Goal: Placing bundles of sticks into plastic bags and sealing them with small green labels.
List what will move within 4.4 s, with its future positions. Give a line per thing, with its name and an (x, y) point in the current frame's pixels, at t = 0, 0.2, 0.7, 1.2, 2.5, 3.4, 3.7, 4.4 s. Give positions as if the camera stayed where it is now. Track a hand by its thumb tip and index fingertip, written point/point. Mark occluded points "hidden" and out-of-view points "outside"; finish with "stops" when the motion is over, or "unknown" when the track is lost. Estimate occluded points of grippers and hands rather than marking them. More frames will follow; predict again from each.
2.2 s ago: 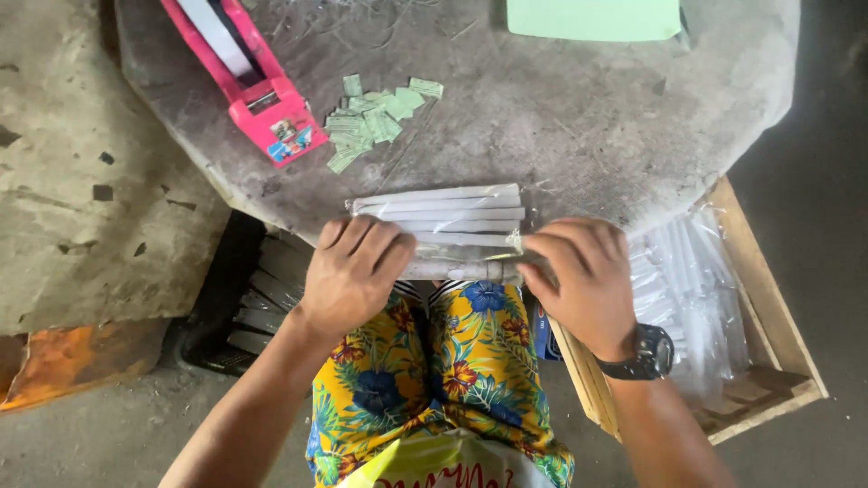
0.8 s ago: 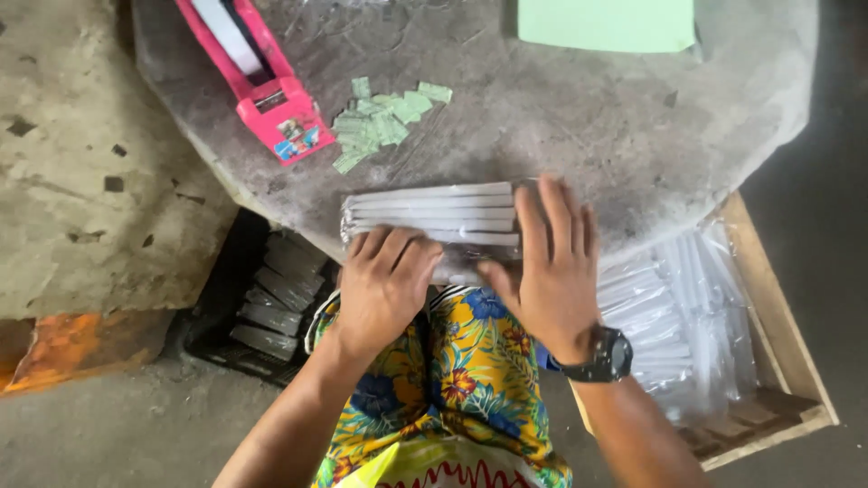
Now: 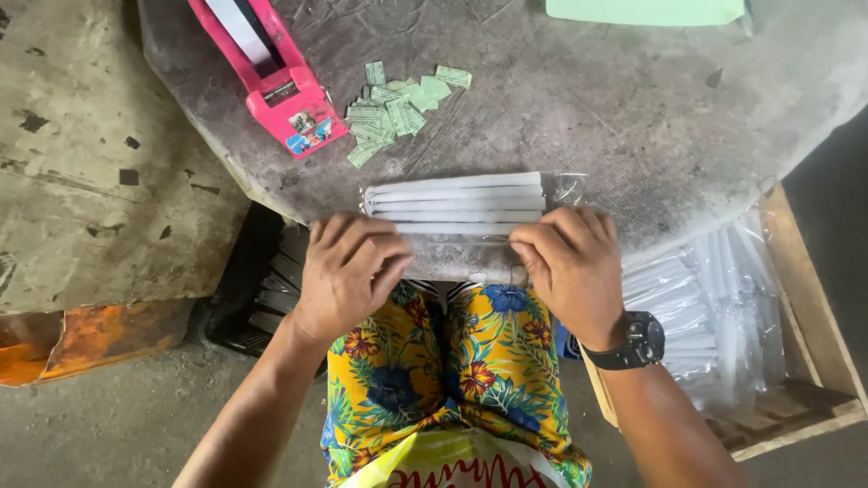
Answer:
bundle of white sticks in clear plastic bag: (456, 206) (456, 208) (434, 236) (428, 242) (439, 234) (390, 251) (387, 251) (385, 245)
left hand: (406, 248)/(404, 249) (399, 244)/(403, 245) (362, 249)/(366, 246) (366, 266)/(363, 268) (442, 286)/(413, 230) (220, 84)/(225, 113) (258, 70)/(265, 83) (261, 217)/(258, 215)
right hand: (516, 239)/(514, 242) (519, 237)/(514, 239) (505, 251)/(506, 255) (496, 253)/(503, 251) (476, 224)/(444, 197) (451, 234)/(419, 216) (450, 227)/(420, 211) (446, 221)/(412, 204)

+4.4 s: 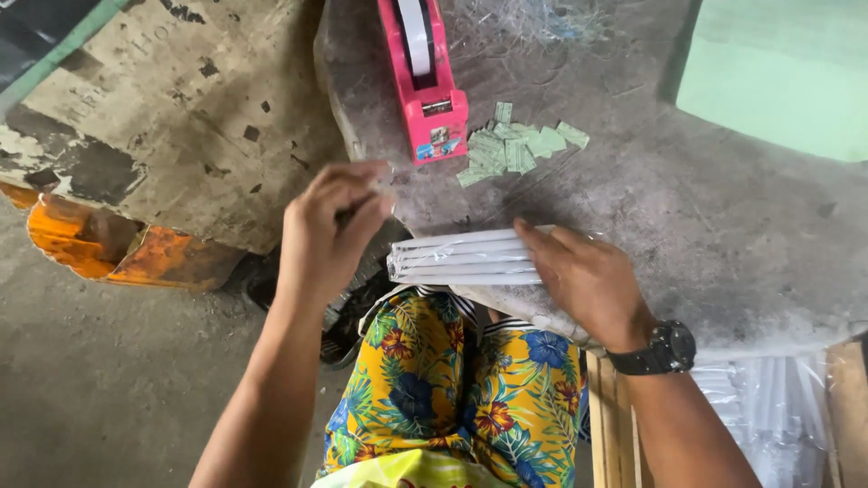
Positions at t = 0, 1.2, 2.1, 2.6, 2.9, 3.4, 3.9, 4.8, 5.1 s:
bundle of white sticks in clear plastic bag: (475, 258) (473, 253) (470, 261) (468, 236) (464, 239) (471, 239) (467, 246) (463, 285) (464, 291)
left hand: (395, 198)/(389, 196) (398, 246)/(369, 222) (410, 273)/(417, 293) (379, 226)/(382, 234) (406, 93)/(387, 108) (448, 79)/(447, 89) (429, 201)/(421, 204) (445, 283)/(421, 257) (450, 290)/(443, 274)
right hand: (537, 255)/(512, 229) (526, 247)/(503, 216) (525, 250)/(498, 217) (526, 230)/(505, 200) (526, 230)/(507, 206) (534, 236)/(509, 210) (524, 235)/(504, 216) (498, 272)/(474, 254) (501, 277)/(469, 254)

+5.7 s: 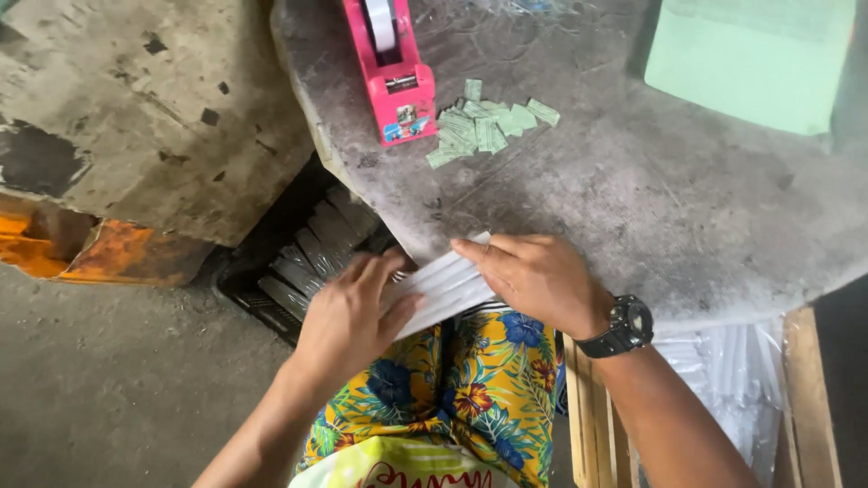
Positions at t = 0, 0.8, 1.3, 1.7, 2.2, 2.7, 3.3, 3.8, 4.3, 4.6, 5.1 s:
bundle of white sticks in clear plastic bag: (441, 287) (579, 232) (539, 223) (528, 219) (532, 212) (533, 212) (530, 215) (527, 211) (526, 209) (530, 211) (521, 229)
left hand: (428, 309)/(413, 271) (509, 305)/(548, 273) (492, 297)/(499, 285) (507, 312)/(505, 304) (504, 283)/(499, 284) (508, 288)/(501, 279) (504, 290)/(497, 296) (501, 288)/(495, 292) (514, 289)/(506, 283) (506, 288)/(499, 284) (494, 300)/(485, 300)
right hand: (480, 264)/(452, 241) (652, 339)/(649, 296) (508, 343)/(545, 286) (494, 300)/(506, 287) (510, 288)/(517, 295) (511, 289)/(516, 294) (551, 294)/(541, 291) (518, 284)/(528, 288) (521, 282)/(531, 286) (521, 287)/(533, 290) (540, 317)/(554, 300)

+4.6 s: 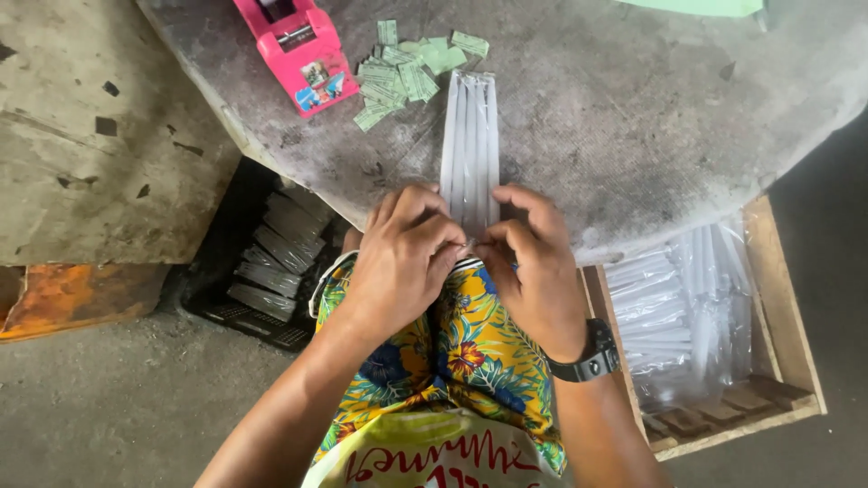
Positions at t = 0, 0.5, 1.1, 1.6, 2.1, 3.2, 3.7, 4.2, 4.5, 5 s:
bundle of white sticks in clear plastic bag: (471, 157) (465, 179) (479, 242) (483, 237) (479, 238) (488, 81) (486, 88) (493, 95) (493, 92) (474, 140)
left hand: (464, 245)/(456, 242) (453, 260)/(444, 263) (451, 340)/(445, 335) (463, 337)/(459, 319) (464, 328)/(451, 330) (261, 41)/(244, 44) outside/(280, 7) (309, 99)/(301, 101) (399, 211)/(398, 213) (477, 271)/(481, 263)
right hand: (478, 241)/(491, 241) (503, 268)/(514, 246) (467, 327)/(460, 337) (470, 325)/(453, 321) (471, 330)/(452, 313) (467, 189)/(477, 192) (470, 190)/(475, 195) (469, 178)/(480, 167) (477, 167)/(482, 157) (466, 204)/(463, 193)

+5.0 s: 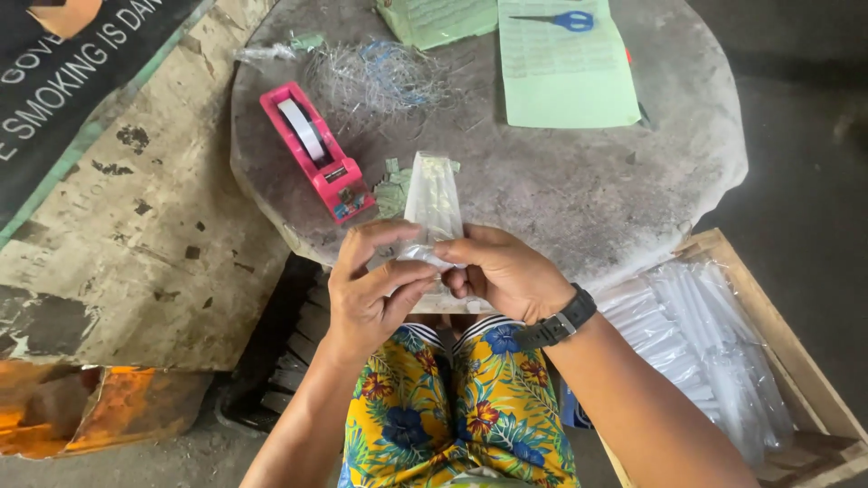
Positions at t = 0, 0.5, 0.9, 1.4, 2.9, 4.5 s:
bundle of white sticks in clear plastic bag: (433, 210) (422, 211) (432, 196) (431, 240) (507, 285) hidden
left hand: (435, 274)/(436, 269) (412, 272)/(414, 267) (428, 282)/(400, 229) (363, 235)/(351, 223) (457, 329)/(456, 325) (364, 369)/(365, 361)
right hand: (435, 250)/(436, 247) (423, 268)/(418, 266) (428, 275)/(415, 264) (433, 318)/(419, 284) (480, 305)/(466, 283) (450, 356)/(445, 348)

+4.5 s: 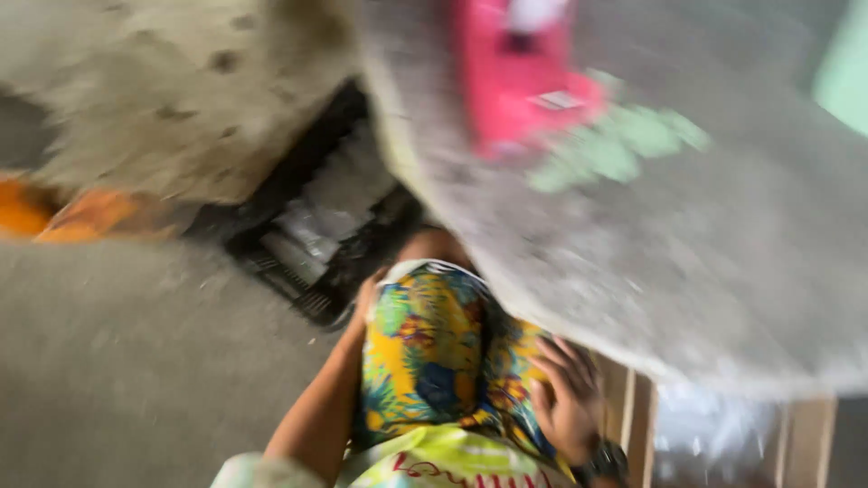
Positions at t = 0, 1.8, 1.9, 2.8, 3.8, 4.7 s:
bundle of white sticks in clear plastic bag: hidden (825, 348) (846, 376) outside outside outside
right hand: (538, 378)/(530, 358) (815, 362)/(822, 371) (844, 385)/(836, 392) outside outside/(758, 464) outside/(679, 451)

